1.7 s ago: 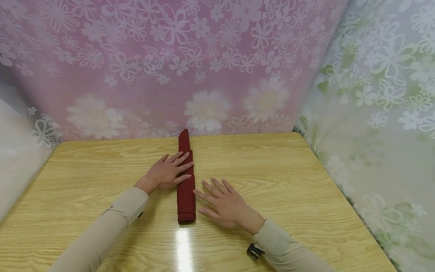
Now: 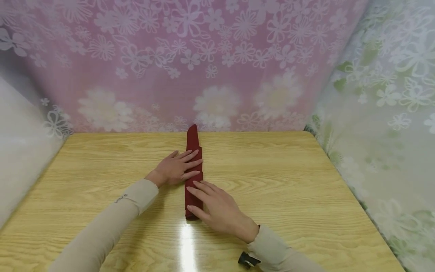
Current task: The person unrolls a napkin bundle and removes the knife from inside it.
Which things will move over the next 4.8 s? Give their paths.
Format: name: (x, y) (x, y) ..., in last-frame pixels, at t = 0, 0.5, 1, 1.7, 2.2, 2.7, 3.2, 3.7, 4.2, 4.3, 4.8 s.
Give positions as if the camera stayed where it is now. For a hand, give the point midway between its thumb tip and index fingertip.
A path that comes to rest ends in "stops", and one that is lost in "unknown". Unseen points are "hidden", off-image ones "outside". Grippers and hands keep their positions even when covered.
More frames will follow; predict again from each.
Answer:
right hand: (193, 197) (194, 195) (194, 199) (193, 203) (192, 203) (192, 206) (193, 205) (195, 202) (198, 199) (200, 199) (207, 195)

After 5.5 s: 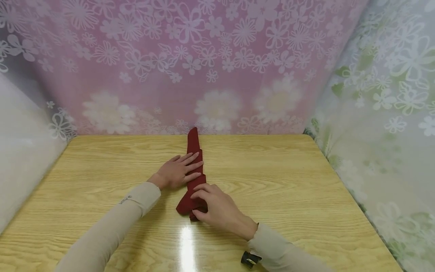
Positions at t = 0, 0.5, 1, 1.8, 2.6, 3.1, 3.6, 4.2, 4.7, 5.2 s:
dark red cloth napkin: (195, 178) (195, 177) (195, 177) (196, 178) (199, 179) (200, 181) stops
right hand: (198, 204) (192, 207) (193, 207) (196, 204) (220, 189) (236, 189) (243, 194) (249, 192) (242, 194) (236, 193)

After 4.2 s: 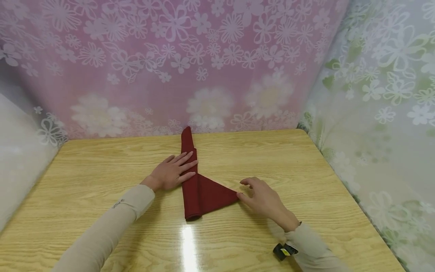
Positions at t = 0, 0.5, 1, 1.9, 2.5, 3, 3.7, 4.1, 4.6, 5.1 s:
right hand: (243, 189) (236, 192) (230, 191) unknown

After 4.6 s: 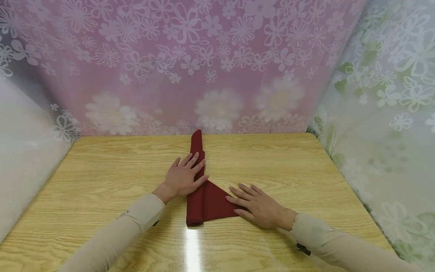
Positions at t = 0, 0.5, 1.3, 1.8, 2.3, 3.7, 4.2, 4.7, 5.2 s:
dark red cloth napkin: (200, 188) (200, 189) (200, 189) (199, 189) (194, 189) (189, 190) stops
left hand: (210, 169) (212, 172) (207, 171) (204, 169) (196, 168) (190, 173) (199, 179) (194, 180) (190, 179)

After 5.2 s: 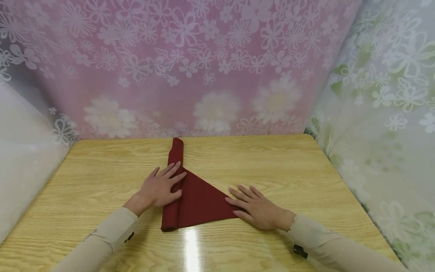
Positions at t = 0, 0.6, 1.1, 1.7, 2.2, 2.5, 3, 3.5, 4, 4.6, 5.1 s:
dark red cloth napkin: (187, 192) (184, 192) (182, 192) (181, 191) (182, 192) (181, 192) (180, 191) (177, 192) (173, 192) stops
left hand: (189, 181) (179, 179) (174, 180) (172, 180) (182, 183) (183, 186) (177, 187) (171, 184) (159, 185) (161, 183) (174, 189)

